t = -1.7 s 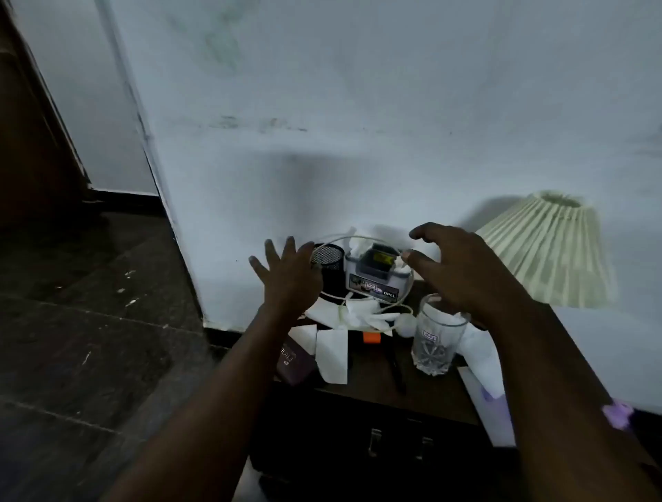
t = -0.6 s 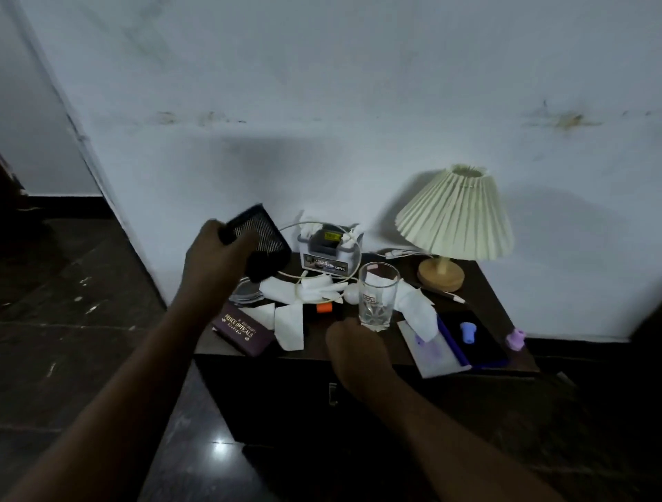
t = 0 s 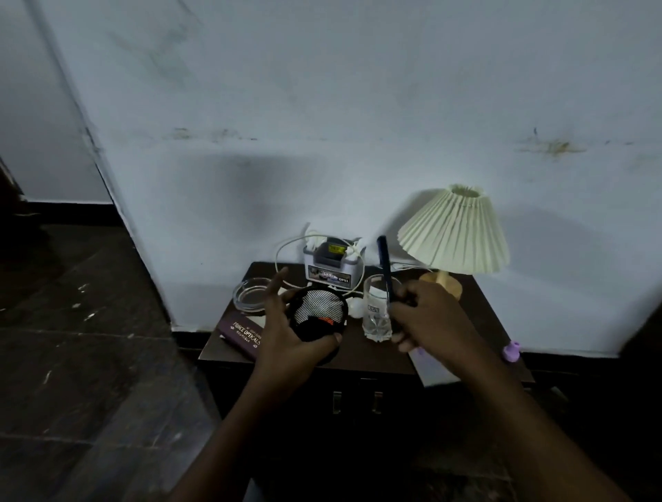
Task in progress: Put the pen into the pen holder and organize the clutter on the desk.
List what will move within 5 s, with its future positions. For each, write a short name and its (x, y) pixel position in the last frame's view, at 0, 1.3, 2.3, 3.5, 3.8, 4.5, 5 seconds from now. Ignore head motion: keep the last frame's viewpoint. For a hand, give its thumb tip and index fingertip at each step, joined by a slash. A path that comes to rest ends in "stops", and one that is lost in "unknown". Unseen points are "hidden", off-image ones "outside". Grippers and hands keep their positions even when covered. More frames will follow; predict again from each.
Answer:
black mesh pen holder: (317, 319) (361, 327) (353, 336) (389, 337) (386, 337) (376, 336) (371, 335)
dark blue pen: (386, 271) (376, 310) (358, 316) (382, 313) (377, 316) (365, 314) (361, 315)
pen with white end: hidden hidden (410, 271) (404, 317) (401, 320) (388, 319) (384, 321)
black pen: hidden hidden hidden hidden (309, 334) (311, 312) (312, 293)
left hand: (338, 341)/(295, 272) (386, 350)/(337, 273) (374, 362)/(335, 286) (316, 328)/(303, 312) (301, 339)/(290, 333) (296, 327)/(298, 308) (316, 274)/(316, 265)
right hand: (389, 306)/(392, 313) (468, 302)/(468, 301) (434, 241)/(422, 238) (411, 323)/(403, 329) (408, 326)/(399, 332) (395, 328)/(386, 334) (387, 327)/(383, 335)

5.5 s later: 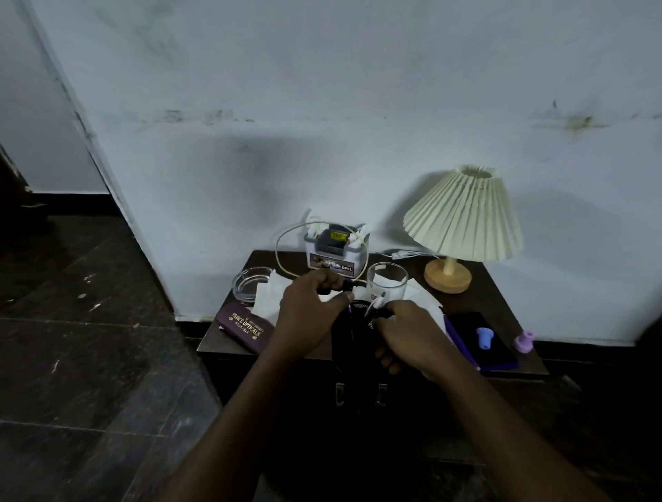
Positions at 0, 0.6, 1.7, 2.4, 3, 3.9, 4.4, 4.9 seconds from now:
black mesh pen holder: (359, 333) (330, 318) (253, 284) (242, 285) (236, 284) (192, 279) (162, 287) (187, 281)
dark blue pen: hidden hidden (242, 254) (230, 259) (222, 258) (180, 254) (145, 262) (174, 256)
pen with white end: (373, 307) (341, 298) (261, 248) (250, 254) (243, 251) (201, 248) (167, 255) (198, 251)
clear drinking glass: (386, 286) (386, 297) (418, 283) stops
maroon glasses case: (245, 327) (245, 327) (245, 327) (245, 327) (245, 327) (245, 327) (206, 319) (232, 296)
white tissue: hidden hidden (322, 289) (335, 269) (345, 254) (337, 275) (340, 280) (340, 280)
left hand: (354, 293)/(345, 286) (346, 336)/(313, 263) (264, 283)/(204, 228) (262, 287)/(194, 234) (256, 282)/(186, 235) (211, 278)/(125, 235) (176, 283)/(90, 247) (204, 281)/(128, 237)
right hand: (378, 319)/(371, 326) (391, 278)/(422, 259) (320, 295)/(321, 277) (305, 308)/(308, 292) (349, 246)/(349, 250) (333, 295)/(334, 284) (228, 345)/(237, 303) (263, 319)/(263, 295)

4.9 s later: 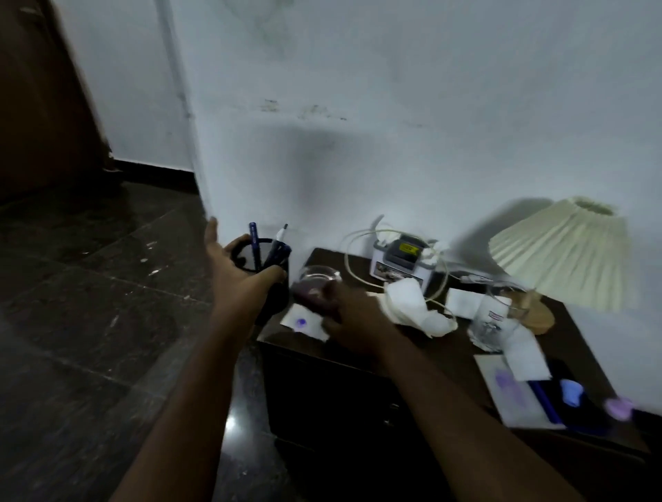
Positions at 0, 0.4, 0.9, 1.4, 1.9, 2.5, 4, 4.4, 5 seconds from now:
black mesh pen holder: (264, 272) (330, 282) (444, 335) (407, 320) (388, 313) (434, 338) (434, 343) (433, 344) (432, 349)
dark blue pen: (255, 245) (324, 249) (448, 308) (413, 301) (389, 285) (441, 308) (438, 311) hidden hidden
pen with white end: (278, 243) (345, 248) (467, 314) (430, 310) (405, 289) (460, 319) (458, 322) (454, 318) (450, 311)
pen with bright blue cap: hidden hidden hidden hidden hidden (484, 334) (504, 289) (446, 315) (439, 302)
clear drinking glass: (498, 318) (498, 318) (498, 318) (463, 302) stops
maroon glasses case: (314, 297) (317, 305) (320, 316) stops
white tissue: (463, 303) (463, 303) (463, 303) (463, 303) (463, 313) (517, 326) (592, 371) stops
left hand: (279, 275)/(216, 220) (343, 285)/(292, 221) (461, 350)/(421, 263) (418, 341)/(390, 261) (397, 324)/(360, 251) (444, 359)/(419, 269) (448, 359)/(411, 273) (445, 357)/(426, 293) (432, 308)/(440, 304)
right hand: (324, 322)/(326, 296) (347, 329)/(354, 304) (502, 325)/(537, 306) (436, 314)/(464, 290) (472, 316)/(469, 306) (540, 357)/(541, 349) (523, 257)/(531, 251) (449, 289)/(443, 281) (463, 306)/(455, 293)

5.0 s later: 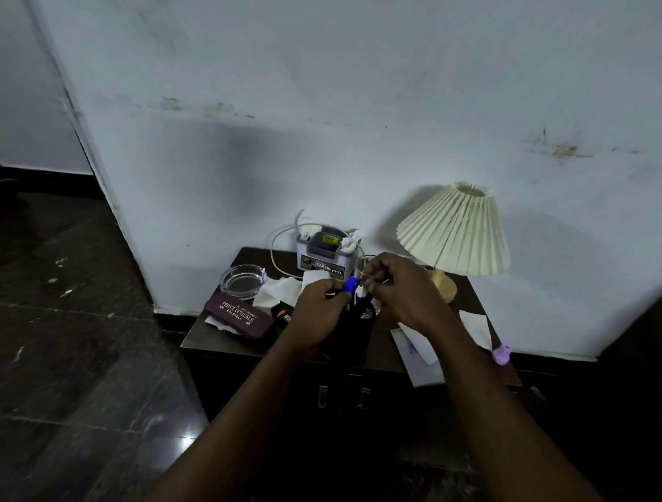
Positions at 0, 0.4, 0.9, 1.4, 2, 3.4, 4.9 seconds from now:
black mesh pen holder: (350, 329) (350, 329) (350, 329) (350, 329) (350, 329) (354, 330) (250, 235)
pen with white end: (361, 294) (355, 286) (356, 293) (353, 284) (350, 289) (350, 289) (249, 209)
black pen: hidden (349, 280) (362, 289) (362, 283) (358, 290) (358, 290) (255, 205)
pen with bright blue cap: (350, 287) (341, 284) (342, 284) (342, 284) (337, 287) (337, 287) (240, 212)
orange and black highlighter: (282, 314) (282, 314) (282, 314) (289, 320) (296, 328) hidden (254, 225)
left hand: (348, 293)/(355, 289) (352, 294)/(357, 278) (354, 285)/(356, 268) (354, 289)/(354, 267) (290, 284)/(289, 283) (350, 301)/(344, 293) (271, 238)/(235, 224)
right hand: (372, 288)/(365, 278) (359, 295)/(358, 279) (370, 287)/(360, 272) (363, 292)/(356, 269) (369, 305)/(373, 296) (366, 300)/(366, 314) (329, 300)/(328, 308)

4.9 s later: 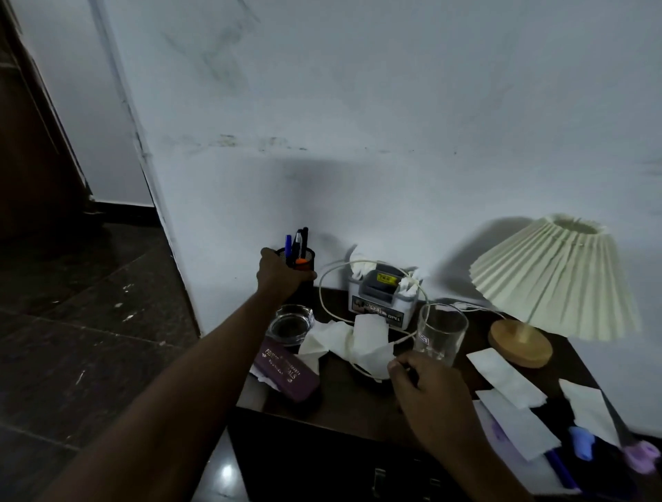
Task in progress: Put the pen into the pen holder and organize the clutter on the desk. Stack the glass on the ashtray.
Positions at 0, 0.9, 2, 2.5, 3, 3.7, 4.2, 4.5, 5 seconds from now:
black mesh pen holder: (298, 273) (309, 282) (302, 284) stops
pen with white end: (298, 244) hidden hidden (304, 260) stops
pen with bright blue cap: (289, 248) hidden (291, 264) stops
orange and black highlighter: (302, 262) hidden (306, 286) stops
clear drinking glass: (438, 336) (438, 336) (438, 336) (438, 336) (441, 343) (388, 317) (263, 341) (261, 348) (258, 348)
round glass ashtray: (290, 324) (290, 324) (290, 324) (290, 324) (290, 324) (286, 335) (263, 379) (258, 375) (263, 379)
maroon glasses case: (286, 370) (286, 370) (286, 370) (293, 387) (336, 403) (359, 441) stops
left hand: (321, 276)/(282, 260) (327, 267)/(286, 247) (307, 249)/(296, 234) (274, 339)/(272, 326) (335, 367)/(299, 348) (298, 356)/(283, 349) (280, 396)/(246, 372) (293, 382)/(260, 347) (280, 362)/(234, 328)
right hand: (390, 360)/(388, 371) (381, 363)/(382, 377) (375, 368)/(376, 378) (416, 352)/(423, 343) (417, 334)/(464, 297) (383, 309)/(421, 268) (245, 338)/(280, 291) (247, 350)/(279, 305) (343, 326)/(349, 311)

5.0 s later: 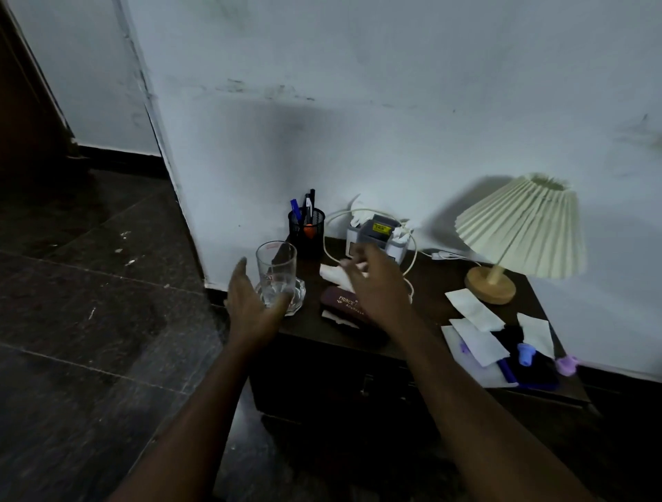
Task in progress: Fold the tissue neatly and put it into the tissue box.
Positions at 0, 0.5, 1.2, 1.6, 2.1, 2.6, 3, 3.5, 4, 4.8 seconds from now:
maroon glasses case: (346, 306) (346, 306) (346, 306) (359, 308) (369, 310) (402, 259) (454, 265) (429, 275) (440, 277) (440, 277)
white tissue: (375, 281) (375, 282) (388, 272) (374, 290) (319, 289) (288, 278) (317, 280) (307, 279) (365, 293) (392, 321)
left hand: (291, 289)/(249, 262) (361, 327)/(364, 292) (355, 243)/(375, 255) (358, 294)/(348, 269) (309, 300)/(306, 290) (296, 295)/(304, 292) (314, 301)/(321, 293) (308, 303)/(315, 297) (341, 279)/(336, 278) (354, 296)/(367, 292)
right hand: (345, 262)/(351, 250) (379, 284)/(375, 279) (412, 267)/(397, 263) (417, 276)/(407, 278) (366, 334)/(373, 292) (400, 276)/(408, 261) (453, 274)/(460, 279) (428, 290)/(437, 284) (386, 283)/(376, 279) (399, 305)/(395, 295)

